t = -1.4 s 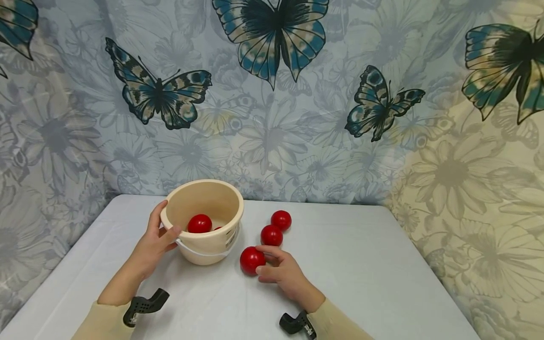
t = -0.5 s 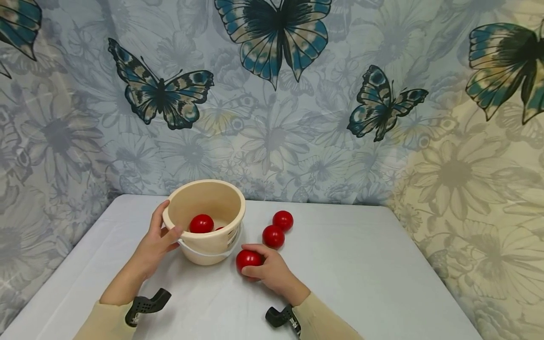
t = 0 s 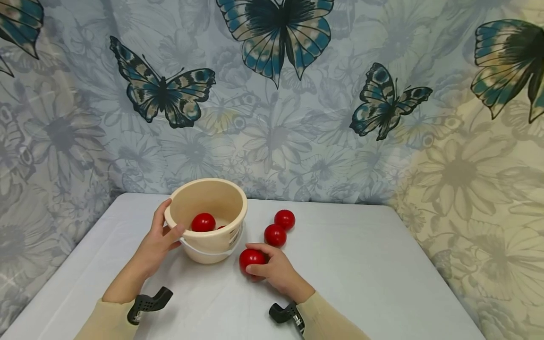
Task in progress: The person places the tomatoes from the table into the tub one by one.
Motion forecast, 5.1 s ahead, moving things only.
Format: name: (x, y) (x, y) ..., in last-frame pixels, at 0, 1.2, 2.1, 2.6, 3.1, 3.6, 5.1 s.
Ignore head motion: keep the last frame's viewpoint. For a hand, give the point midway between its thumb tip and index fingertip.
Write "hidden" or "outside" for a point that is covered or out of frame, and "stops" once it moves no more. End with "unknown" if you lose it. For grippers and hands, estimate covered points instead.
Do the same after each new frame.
red tomato: (252, 263) (273, 233) (256, 190) (231, 188) (216, 198) (216, 199) (196, 224)
right hand: (253, 258) (276, 226) (258, 182) (230, 180) (214, 191) (214, 194) (218, 192)

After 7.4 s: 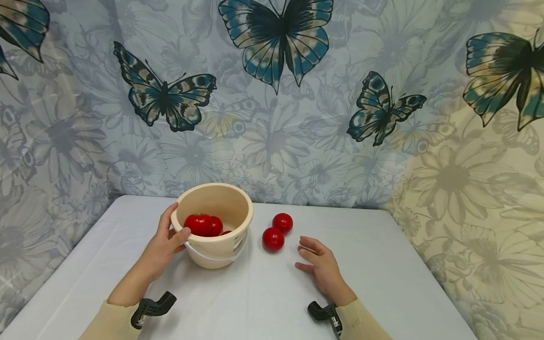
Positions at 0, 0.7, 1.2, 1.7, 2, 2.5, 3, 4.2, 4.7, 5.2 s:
red tomato: (273, 239) (273, 239) (273, 239) (270, 241) (268, 241) (265, 246) (266, 248) (280, 232) (282, 223) (266, 218)
right hand: (307, 245) (292, 239) (285, 236) (277, 235) (274, 237) (270, 242) (271, 243) (287, 226) (289, 219) (273, 212)

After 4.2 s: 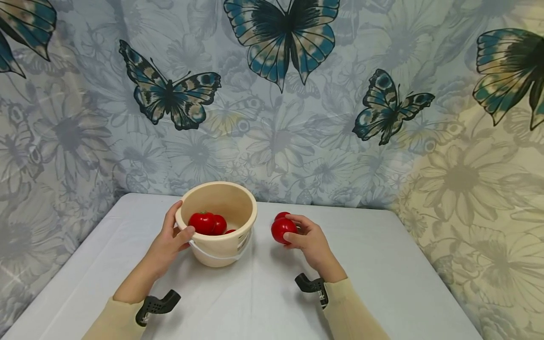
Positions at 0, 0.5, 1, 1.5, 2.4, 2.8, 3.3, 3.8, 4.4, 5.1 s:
red tomato: (284, 231) (286, 223) (270, 217) (251, 193) (241, 189) (232, 217) stops
right hand: (291, 225) (293, 218) (277, 211) (255, 187) (243, 182) (245, 184) (248, 182) (260, 184) (297, 209) (328, 241)

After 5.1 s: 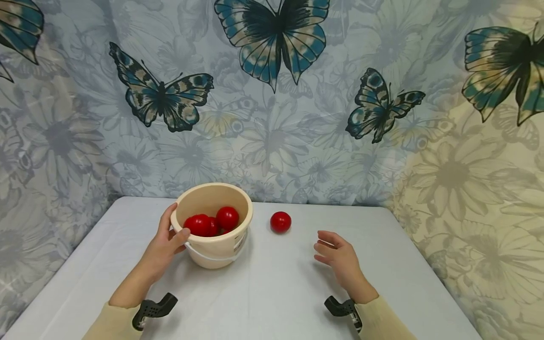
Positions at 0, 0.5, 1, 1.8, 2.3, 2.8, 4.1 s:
right hand: (323, 240) (322, 243) (312, 231) (299, 221) (293, 218) (287, 216) (293, 215)

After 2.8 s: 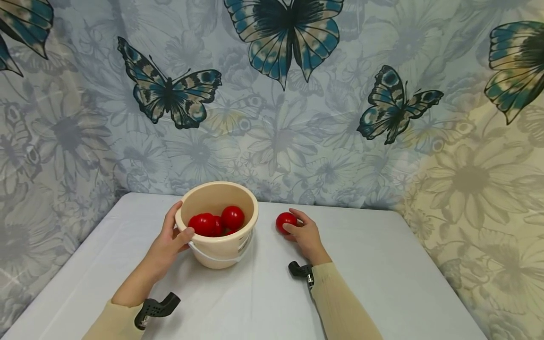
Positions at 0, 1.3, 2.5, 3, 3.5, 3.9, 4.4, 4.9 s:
red tomato: (286, 224) (292, 222) (291, 194) (271, 180) (250, 184) (244, 188) (243, 191) (229, 228)
right hand: (294, 218) (300, 217) (299, 188) (276, 175) (252, 178) (245, 183) (243, 185) unknown

